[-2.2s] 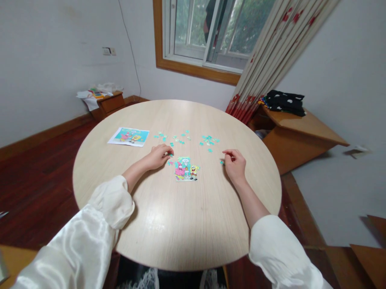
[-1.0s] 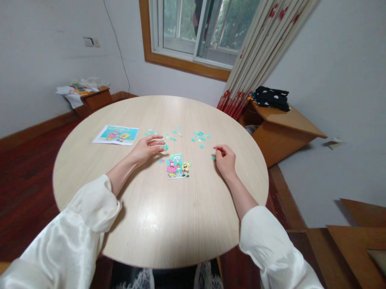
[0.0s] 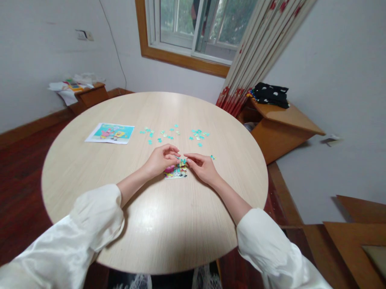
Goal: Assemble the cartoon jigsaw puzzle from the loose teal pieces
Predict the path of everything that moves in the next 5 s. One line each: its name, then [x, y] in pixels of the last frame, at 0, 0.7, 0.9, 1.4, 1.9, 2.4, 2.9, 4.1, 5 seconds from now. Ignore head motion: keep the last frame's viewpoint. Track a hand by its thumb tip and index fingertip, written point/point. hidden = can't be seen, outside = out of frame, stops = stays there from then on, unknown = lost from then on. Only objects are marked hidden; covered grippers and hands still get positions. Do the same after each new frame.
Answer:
teal jigsaw piece: [183, 161] [187, 161] [188, 161] [189, 165] [189, 168] [191, 168] [190, 168] [197, 156] [198, 156]
left hand: [182, 162]/[177, 153] [174, 158]/[175, 160] [173, 165]/[180, 168] [170, 172]/[186, 174] [170, 173]/[185, 175] [170, 172]/[184, 174] [170, 172]/[185, 174] [134, 142]/[139, 143] [158, 160]/[159, 157]
right hand: [184, 161]/[181, 158] [188, 161]/[187, 159] [189, 162]/[188, 161] [189, 166]/[188, 166] [187, 169]/[191, 171] [189, 169]/[188, 168] [190, 170]/[188, 166] [198, 155]/[197, 155] [204, 150]/[200, 149]

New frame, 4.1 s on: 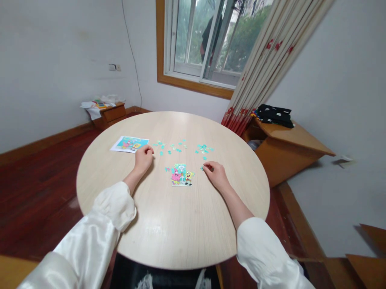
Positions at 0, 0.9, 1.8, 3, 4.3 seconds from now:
pink and teal jigsaw piece: [167, 169] [168, 169] [166, 166] [164, 161] [163, 160]
left hand: [149, 153]/[153, 154] [167, 170]/[168, 167] [163, 167]/[166, 166] [162, 161]/[164, 161] [146, 149]/[152, 148]
right hand: [203, 167]/[202, 167] [208, 163]/[204, 162] [209, 163]/[205, 162] [212, 168]/[211, 167] [217, 148]/[216, 150]

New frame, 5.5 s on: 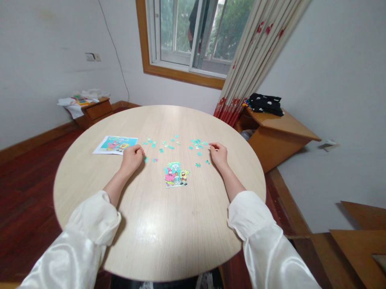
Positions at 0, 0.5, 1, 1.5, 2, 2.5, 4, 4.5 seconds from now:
left hand: [140, 152]/[144, 155] [154, 158]/[159, 158] [193, 188]/[190, 172] [188, 181]/[182, 166] [186, 178]/[179, 164] unknown
right hand: [211, 146]/[208, 145] [212, 148]/[207, 146] [211, 148]/[207, 147] [211, 149]/[207, 147] [212, 149]/[207, 147] [204, 150]/[199, 146] stops

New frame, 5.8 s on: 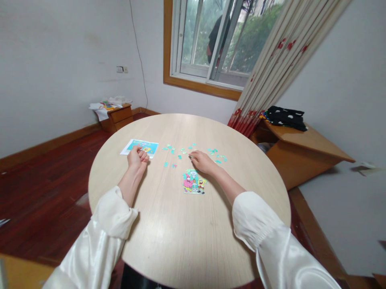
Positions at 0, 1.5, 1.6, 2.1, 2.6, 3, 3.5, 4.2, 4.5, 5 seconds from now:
pink and teal jigsaw piece: [174, 165] [176, 165] [175, 164] [177, 165] [181, 177] stops
left hand: [142, 147]/[135, 154] [176, 162]/[173, 164] [176, 162]/[173, 164] [178, 166]/[173, 169] [179, 176]/[176, 179] [180, 178]/[175, 182] stops

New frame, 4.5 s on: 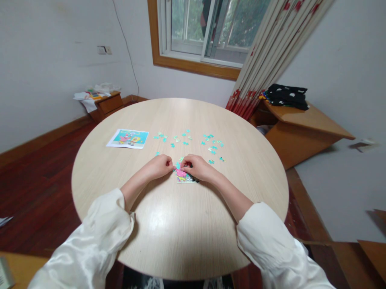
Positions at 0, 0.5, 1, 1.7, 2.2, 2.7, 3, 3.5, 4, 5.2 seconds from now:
teal jigsaw piece: [211, 161] [211, 161] [211, 161] [211, 161] [211, 161] [211, 161] [211, 161] [212, 162] [211, 160] [204, 157]
left hand: [175, 167]/[169, 170] [176, 168]/[168, 170] [175, 168]/[168, 170] [176, 168]/[169, 170] [177, 166]/[169, 168] [173, 159]/[170, 162] [171, 158]/[170, 156] [166, 158]/[159, 156] stops
right hand: [182, 169]/[181, 170] [182, 169]/[181, 170] [182, 169]/[181, 170] [182, 169]/[182, 171] [187, 164]/[185, 166] [208, 155]/[207, 157] [219, 153]/[216, 154] [212, 165]/[211, 162] [212, 160]/[211, 163] [206, 158]/[203, 157]

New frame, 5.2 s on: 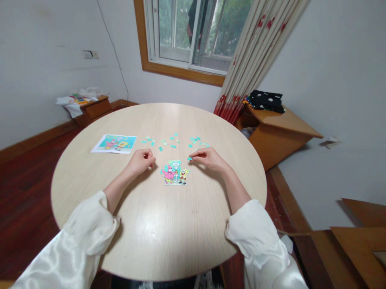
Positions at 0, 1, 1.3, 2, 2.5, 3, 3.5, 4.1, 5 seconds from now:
left hand: [154, 160]/[149, 161] [152, 157]/[151, 152] [152, 156]/[152, 146] [152, 157]/[153, 148] [154, 158]/[154, 150] [154, 158]/[155, 151] [156, 157]/[155, 151] [156, 157]/[155, 151] [162, 158]/[162, 156]

